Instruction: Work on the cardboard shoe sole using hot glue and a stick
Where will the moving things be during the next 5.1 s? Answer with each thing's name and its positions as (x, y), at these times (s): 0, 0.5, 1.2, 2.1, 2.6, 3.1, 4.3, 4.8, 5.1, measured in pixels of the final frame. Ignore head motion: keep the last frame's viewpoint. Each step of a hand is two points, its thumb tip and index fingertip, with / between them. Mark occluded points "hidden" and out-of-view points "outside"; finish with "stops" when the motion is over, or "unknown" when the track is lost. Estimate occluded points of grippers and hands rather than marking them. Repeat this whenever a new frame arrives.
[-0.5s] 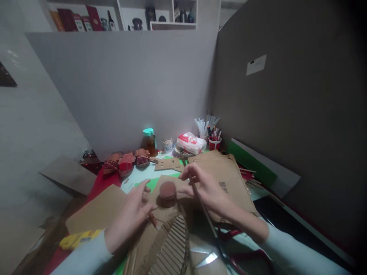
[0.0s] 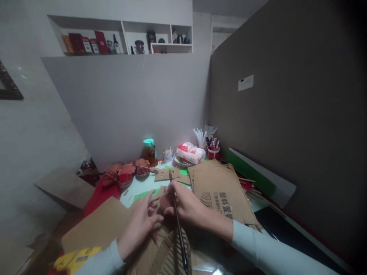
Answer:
long dark paintbrush: (179, 225) (183, 217) (186, 229) (201, 222) (203, 220) (204, 222) (199, 230) (194, 232) (205, 229)
small jar of brown paint: (165, 206) (165, 203) (163, 214) (161, 216) (160, 215) (161, 216) (165, 218) stops
round brown jar lid: (166, 200) (166, 194) (164, 205) (160, 204) (159, 204) (160, 205) (167, 208) (167, 210) (166, 205)
left hand: (159, 215)/(156, 190) (173, 198)/(171, 190) (182, 224)/(175, 199) (172, 229)/(169, 210) (171, 232)/(169, 205) (173, 231)/(169, 202) (176, 233)/(172, 202) (182, 233)/(176, 202) (174, 235)/(172, 206)
right hand: (164, 203)/(166, 195) (167, 202)/(169, 188) (161, 223)/(170, 204) (153, 223)/(167, 195) (162, 217)/(168, 194) (162, 220)/(167, 195) (170, 227)/(169, 205) (174, 229)/(169, 209) (167, 224)/(170, 199)

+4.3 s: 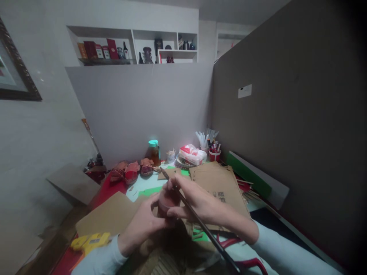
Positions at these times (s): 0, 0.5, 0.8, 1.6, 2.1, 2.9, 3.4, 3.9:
long dark paintbrush: (196, 217) (192, 219) (201, 216) (204, 217) (221, 216) (200, 259) (278, 217) (280, 218)
small jar of brown paint: (167, 209) (168, 209) (166, 210) (150, 206) (154, 206) (151, 208) (160, 221) (175, 231)
round brown jar lid: (170, 198) (170, 199) (169, 196) (178, 207) (182, 204) (182, 204) hidden hidden
corrugated cardboard shoe sole: (162, 264) (162, 264) (162, 264) (162, 264) (162, 264) (166, 265) (202, 198) (204, 196)
left hand: (177, 220)/(174, 196) (181, 220)/(177, 195) (175, 224)/(174, 199) (160, 216)/(158, 197) (163, 215)/(158, 195) (161, 217)/(154, 197) (169, 234)/(164, 207) (187, 247)/(187, 221)
right hand: (172, 213)/(172, 196) (175, 216)/(172, 199) (170, 211)/(172, 191) (177, 203)/(178, 200) (194, 190)/(195, 191) (184, 230)/(185, 225) (223, 179)/(231, 177) (228, 177)/(235, 176)

